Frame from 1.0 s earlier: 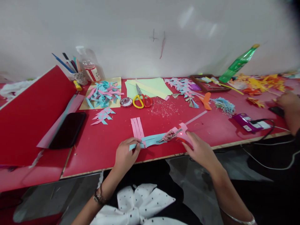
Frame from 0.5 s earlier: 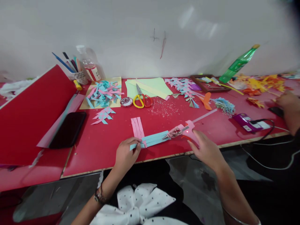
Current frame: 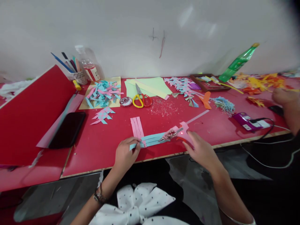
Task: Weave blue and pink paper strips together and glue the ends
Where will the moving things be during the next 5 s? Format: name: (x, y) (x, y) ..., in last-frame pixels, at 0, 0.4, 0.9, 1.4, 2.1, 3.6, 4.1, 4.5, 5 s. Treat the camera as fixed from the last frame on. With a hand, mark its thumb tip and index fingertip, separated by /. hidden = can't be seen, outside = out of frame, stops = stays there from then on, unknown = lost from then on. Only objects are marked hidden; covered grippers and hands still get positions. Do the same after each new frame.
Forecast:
pink hot glue gun: (180, 132) (181, 132) (191, 132) (194, 116) (177, 108) stops
left hand: (139, 143)/(141, 146) (138, 143)/(142, 146) (138, 143)/(141, 146) (138, 143)/(141, 146) (141, 149)/(142, 149) (140, 146)/(141, 148) stops
right hand: (185, 142)/(184, 132) (187, 142)/(186, 131) (197, 141)/(195, 132) (192, 127)/(198, 117) (156, 132)/(152, 122) (171, 138)/(169, 136) (150, 155)/(149, 145) (155, 156)/(152, 146) (155, 156)/(153, 145)

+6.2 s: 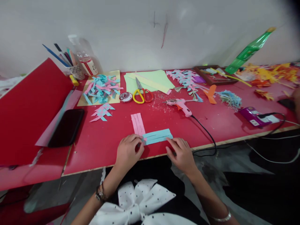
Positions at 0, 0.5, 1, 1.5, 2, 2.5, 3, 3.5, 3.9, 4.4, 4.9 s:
left hand: (141, 144)/(142, 146) (141, 144)/(143, 146) (142, 145)/(142, 146) (142, 144)/(143, 144) (140, 150)/(145, 144) (141, 150)/(146, 143) (140, 150)/(144, 144) (140, 150)/(144, 144) (141, 144)/(142, 140) (141, 140)/(141, 132) (141, 137)/(139, 135)
right hand: (169, 147)/(166, 138) (165, 149)/(162, 139) (153, 154)/(151, 142) (154, 154)/(154, 141) (159, 151)/(157, 141) (155, 155)/(149, 145) (153, 156)/(149, 143) (169, 149)/(169, 135) (159, 133)/(157, 124) (155, 131)/(157, 134) (143, 132)/(138, 129)

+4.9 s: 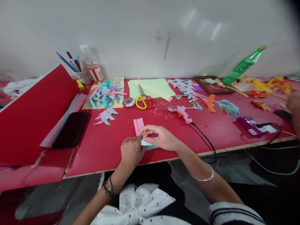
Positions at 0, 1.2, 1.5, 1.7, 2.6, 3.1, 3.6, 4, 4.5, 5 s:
pink hot glue gun: (180, 111) (180, 111) (181, 110) (183, 108) (165, 131) (166, 131) (174, 131) (179, 130) (186, 130) (190, 130)
left hand: (143, 141)/(141, 139) (141, 141)/(144, 142) (140, 141)/(142, 137) (139, 141)/(141, 136) (136, 137)/(139, 137) stops
right hand: (146, 136)/(141, 133) (181, 131)/(179, 125) (183, 117)/(184, 114) (186, 115)/(186, 111) (169, 142)/(170, 130) (171, 141)/(170, 131) (178, 140)/(178, 132) (182, 140)/(183, 131) (190, 140)/(191, 132) (196, 140)/(195, 132)

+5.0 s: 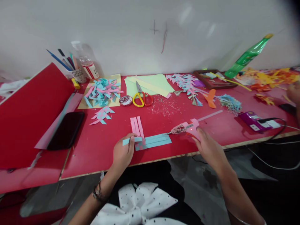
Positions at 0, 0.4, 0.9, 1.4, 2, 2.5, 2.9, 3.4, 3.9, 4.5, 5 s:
pink hot glue gun: (189, 128) (192, 125) (164, 129) (164, 128) (169, 128) (178, 126) (185, 124) (187, 112) stops
left hand: (132, 137)/(136, 137) (132, 137)/(136, 137) (132, 137)/(136, 137) (132, 137)/(136, 137) (132, 137)/(136, 137) (132, 137)/(136, 137) (132, 137)/(136, 137) (133, 137)/(136, 136) (141, 144)/(139, 139) (138, 144)/(140, 141) (138, 145)/(141, 141)
right hand: (194, 137)/(194, 129) (189, 138)/(196, 126) (169, 139)/(170, 128) (169, 138)/(169, 128) (175, 138)/(174, 128) (180, 138)/(183, 127) (184, 136)/(190, 124) (189, 118)/(190, 112) (149, 135)/(147, 128) (167, 134)/(162, 131) (168, 133)/(164, 129)

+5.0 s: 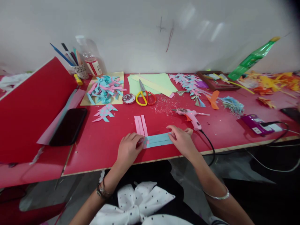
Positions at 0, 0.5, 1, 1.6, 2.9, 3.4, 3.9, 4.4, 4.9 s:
pink hot glue gun: (190, 114) (190, 114) (190, 114) (190, 114) (190, 114) (189, 112) (189, 112) (190, 110) (170, 105)
woven blue and pink paper strips: (149, 139) (149, 140) (149, 140) (150, 139) (143, 133) stops
left hand: (141, 143)/(143, 139) (142, 143)/(144, 139) (142, 143)/(144, 139) (141, 143)/(144, 140) (135, 115)/(136, 108) (138, 114)/(138, 109) (138, 112)/(138, 112) (137, 130)/(137, 131) (139, 145)/(140, 146)
right hand: (171, 133)/(167, 128) (150, 149)/(149, 139) (162, 142)/(162, 137) (164, 143)/(163, 136) (190, 121)/(193, 118) (191, 122)/(193, 118) (191, 122)/(193, 118) (192, 121)/(195, 115) (176, 116)/(175, 109)

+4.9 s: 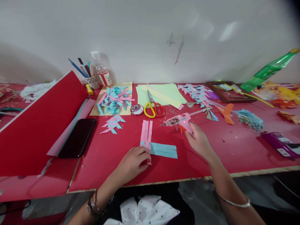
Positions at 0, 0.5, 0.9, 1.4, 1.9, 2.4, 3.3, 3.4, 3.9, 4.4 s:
pink hot glue gun: (182, 120) (165, 123) (160, 127) (159, 129) (159, 128) (161, 126) (161, 125) (160, 126) (167, 117) (165, 116)
right hand: (187, 131)/(186, 123) (166, 135)/(169, 123) (165, 136)/(164, 125) (166, 136)/(163, 127) (168, 134)/(163, 126) (169, 132)/(164, 125) (169, 132)/(166, 124) (169, 132)/(165, 124) (172, 126)/(172, 116) (168, 126)/(171, 114)

